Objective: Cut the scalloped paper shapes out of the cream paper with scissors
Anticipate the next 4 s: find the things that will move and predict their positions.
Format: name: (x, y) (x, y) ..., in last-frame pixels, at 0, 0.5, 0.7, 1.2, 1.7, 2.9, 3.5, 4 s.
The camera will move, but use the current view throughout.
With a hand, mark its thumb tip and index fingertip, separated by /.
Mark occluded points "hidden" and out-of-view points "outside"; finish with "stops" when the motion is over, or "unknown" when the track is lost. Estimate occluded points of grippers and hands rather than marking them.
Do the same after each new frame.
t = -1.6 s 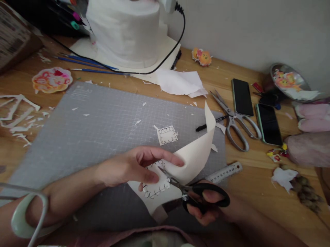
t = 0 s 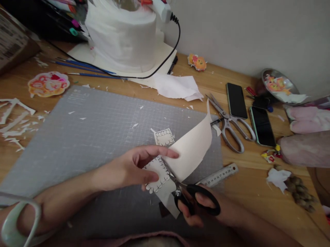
black-handled scissors: (188, 193) (188, 194) (188, 197) (188, 205) (188, 205) (184, 193) (181, 200) (182, 200)
cream paper sheet: (187, 152) (188, 157) (188, 160) (188, 172) (190, 175) (186, 137) (186, 141) (183, 142)
larger scalloped paper shape: (157, 175) (156, 180) (153, 183) (149, 192) (148, 195) (169, 168) (171, 174) (172, 172)
left hand: (165, 178)/(178, 156) (162, 183)/(179, 161) (159, 187)/(178, 166) (153, 197)/(178, 177) (150, 200)/(179, 181) (167, 171)/(176, 144) (166, 166)/(179, 152) (164, 168)/(177, 151)
right hand: (196, 193)/(185, 216) (197, 191)/(186, 216) (197, 197)/(187, 221) (196, 208)/(191, 224) (197, 209)/(189, 219) (193, 199)/(173, 206) (186, 213)/(170, 213) (184, 206)/(174, 210)

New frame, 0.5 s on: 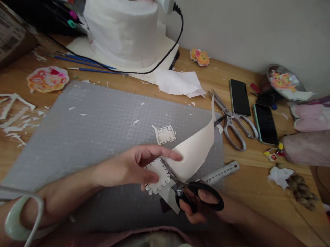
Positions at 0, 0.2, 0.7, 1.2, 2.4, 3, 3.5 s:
black-handled scissors: (190, 191) (190, 194) (190, 202) (189, 202) (185, 190) (183, 197) (183, 196)
cream paper sheet: (190, 154) (190, 157) (190, 169) (192, 172) (188, 134) (188, 138) (185, 139)
larger scalloped paper shape: (157, 176) (155, 180) (151, 188) (150, 191) (171, 165) (173, 171) (173, 169)
left hand: (163, 180)/(180, 159) (161, 183)/(180, 163) (154, 193)/(180, 174) (152, 196)/(181, 179) (168, 168)/(178, 141) (168, 163)/(181, 149) (165, 165)/(179, 148)
right hand: (199, 188)/(187, 213) (199, 194)/(189, 218) (198, 205)/(192, 220) (199, 206)/(191, 215) (195, 197)/(175, 203) (188, 210)/(172, 209) (186, 203)/(176, 206)

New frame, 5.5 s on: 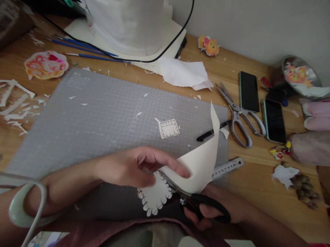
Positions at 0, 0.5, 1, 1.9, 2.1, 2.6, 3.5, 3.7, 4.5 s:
black-handled scissors: (193, 202) (194, 199) (195, 196) (188, 185) (187, 192) (188, 193) (194, 200) (194, 200) (198, 198)
cream paper sheet: (196, 167) (197, 174) (197, 157) (190, 137) (189, 142) (191, 137) (197, 138) (197, 139) (201, 153)
larger scalloped paper shape: (155, 194) (150, 202) (157, 190) (171, 166) (171, 168) (172, 169) (173, 177) (173, 180) (166, 194)
left hand: (157, 188)/(188, 176) (153, 201)/(184, 188) (164, 186)/(188, 167) (173, 167)/(185, 134) (173, 169)/(186, 137) (172, 172)/(185, 136) (173, 175)/(186, 141) (172, 176)/(186, 143) (167, 193)/(195, 162)

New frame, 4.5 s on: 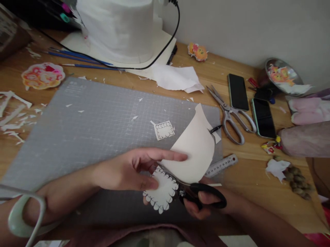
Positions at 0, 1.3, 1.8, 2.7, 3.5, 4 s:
black-handled scissors: (193, 193) (190, 190) (187, 190) (190, 189) (193, 195) (193, 207)
cream paper sheet: (193, 150) (184, 137) (181, 137) (181, 133) (192, 143) (196, 161)
larger scalloped paper shape: (161, 190) (171, 173) (174, 169) (172, 170) (167, 188) (158, 213)
left hand: (163, 189)/(188, 158) (170, 171)/(178, 137) (173, 172)/(178, 134) (169, 161)/(174, 136) (168, 180)/(185, 149) (161, 202)/(189, 168)
right hand: (199, 199)/(195, 211) (194, 189)/(181, 210) (192, 190)/(177, 204) (194, 186)/(183, 204) (199, 200)/(186, 213) (204, 223)/(195, 225)

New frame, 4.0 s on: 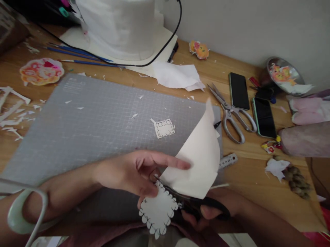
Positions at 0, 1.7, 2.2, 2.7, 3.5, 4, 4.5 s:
black-handled scissors: (193, 204) (189, 197) (188, 198) (187, 200) (201, 154) (237, 165) hidden
cream paper sheet: (196, 159) (195, 152) (194, 153) (195, 156) (180, 129) stops
larger scalloped paper shape: (158, 210) (161, 196) (161, 200) (156, 207) (158, 163) stops
left hand: (161, 199)/(189, 166) (164, 187)/(188, 159) (164, 190)/(188, 160) (163, 199)/(189, 164) (169, 152)/(168, 144) (158, 152)/(157, 159) (156, 138)/(158, 123)
right hand: (204, 221)/(194, 222) (196, 208)/(191, 216) unknown

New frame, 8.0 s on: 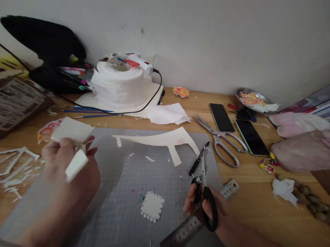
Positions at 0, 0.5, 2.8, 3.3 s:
cream paper sheet: (159, 151) (151, 147) stops
small square paper with drawn scallops: (154, 167) (148, 168) (169, 180) (169, 180)
right hand: (203, 201)/(189, 200) (201, 200)/(187, 208) unknown

